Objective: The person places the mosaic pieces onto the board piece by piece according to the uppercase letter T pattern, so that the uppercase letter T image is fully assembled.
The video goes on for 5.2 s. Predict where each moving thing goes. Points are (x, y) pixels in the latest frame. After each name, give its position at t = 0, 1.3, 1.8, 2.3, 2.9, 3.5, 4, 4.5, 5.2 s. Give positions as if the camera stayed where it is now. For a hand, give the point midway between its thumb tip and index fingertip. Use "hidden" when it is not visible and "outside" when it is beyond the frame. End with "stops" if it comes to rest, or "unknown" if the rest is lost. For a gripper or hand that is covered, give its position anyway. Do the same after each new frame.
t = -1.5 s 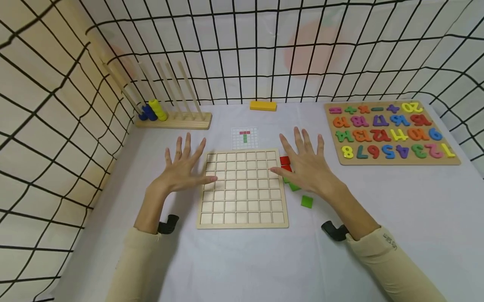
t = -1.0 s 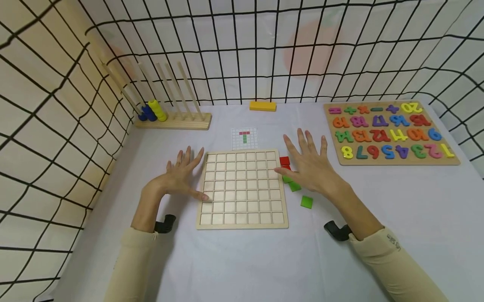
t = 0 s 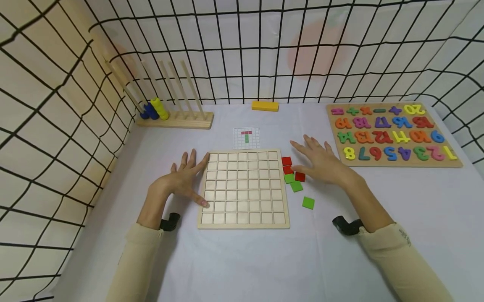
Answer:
red square mosaic tile: (287, 161) (287, 161) (287, 161) (286, 161) (286, 161) (289, 158) (270, 157) (254, 164) (253, 164)
right hand: (294, 155) (292, 161) (292, 161) (292, 161) (292, 161) (294, 160) (275, 159) (258, 165) (258, 165)

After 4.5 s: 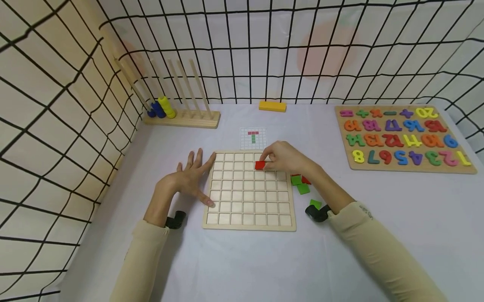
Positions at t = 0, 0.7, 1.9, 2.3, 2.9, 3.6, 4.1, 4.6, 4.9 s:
red square mosaic tile: (306, 180) (306, 180) (306, 180) (306, 180) (307, 179) (307, 178) (305, 172) (276, 163) (261, 161)
right hand: (265, 166) (264, 166) (311, 173) (313, 178) (311, 180) (311, 180) (309, 173) (279, 164) (264, 163)

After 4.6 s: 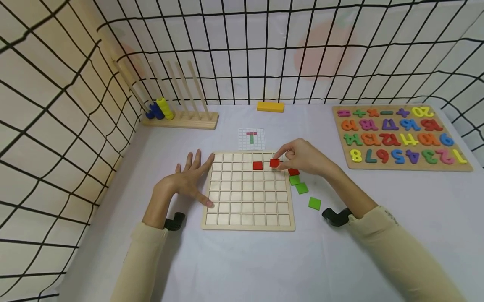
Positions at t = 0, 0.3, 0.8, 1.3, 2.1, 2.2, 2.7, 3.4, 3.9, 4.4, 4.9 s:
red square mosaic tile: (275, 163) (259, 161) (248, 163) stops
right hand: (278, 164) (262, 163) (252, 166) (250, 166) (251, 167) (252, 167) (252, 167) (256, 161) (287, 160) (300, 168) (299, 171)

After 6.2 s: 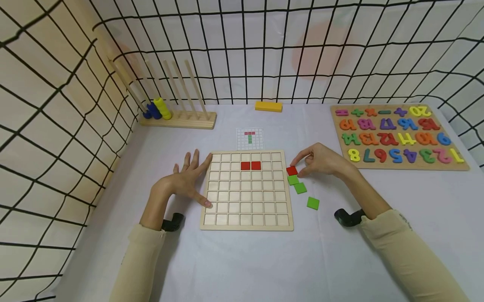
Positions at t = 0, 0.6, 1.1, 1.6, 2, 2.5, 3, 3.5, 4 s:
red square mosaic tile: (291, 170) (293, 169) (293, 167) (280, 159) (255, 160) (238, 164) (235, 166) stops
right hand: (298, 172) (300, 171) (300, 168) (285, 160) (260, 161) (244, 165) stops

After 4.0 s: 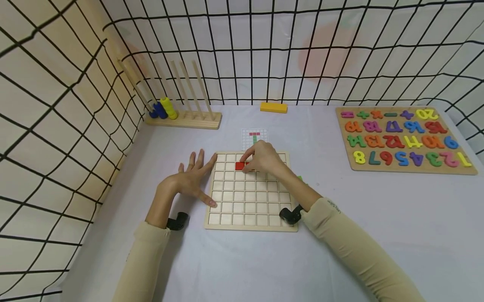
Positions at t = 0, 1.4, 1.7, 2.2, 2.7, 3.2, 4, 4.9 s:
green square mosaic tile: (305, 189) (305, 189) (305, 189) (304, 189) (304, 189) (306, 185) (256, 173) (250, 175)
right hand: (245, 167) (311, 182) (312, 187) (311, 189) (312, 190) (311, 185) (263, 175) (256, 178)

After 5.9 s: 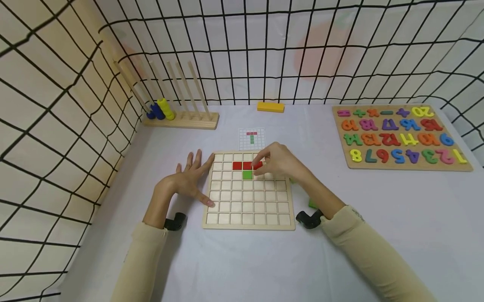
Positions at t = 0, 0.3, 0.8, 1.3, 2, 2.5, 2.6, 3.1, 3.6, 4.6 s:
green square mosaic tile: (294, 178) (294, 178) (294, 178) (294, 178) (295, 178) (295, 178) (295, 176) (268, 176) (249, 183) (248, 185)
right hand: (257, 170) (275, 166) (297, 176) (301, 177) (302, 179) (302, 179) (301, 177) (273, 177) (256, 186) (253, 187)

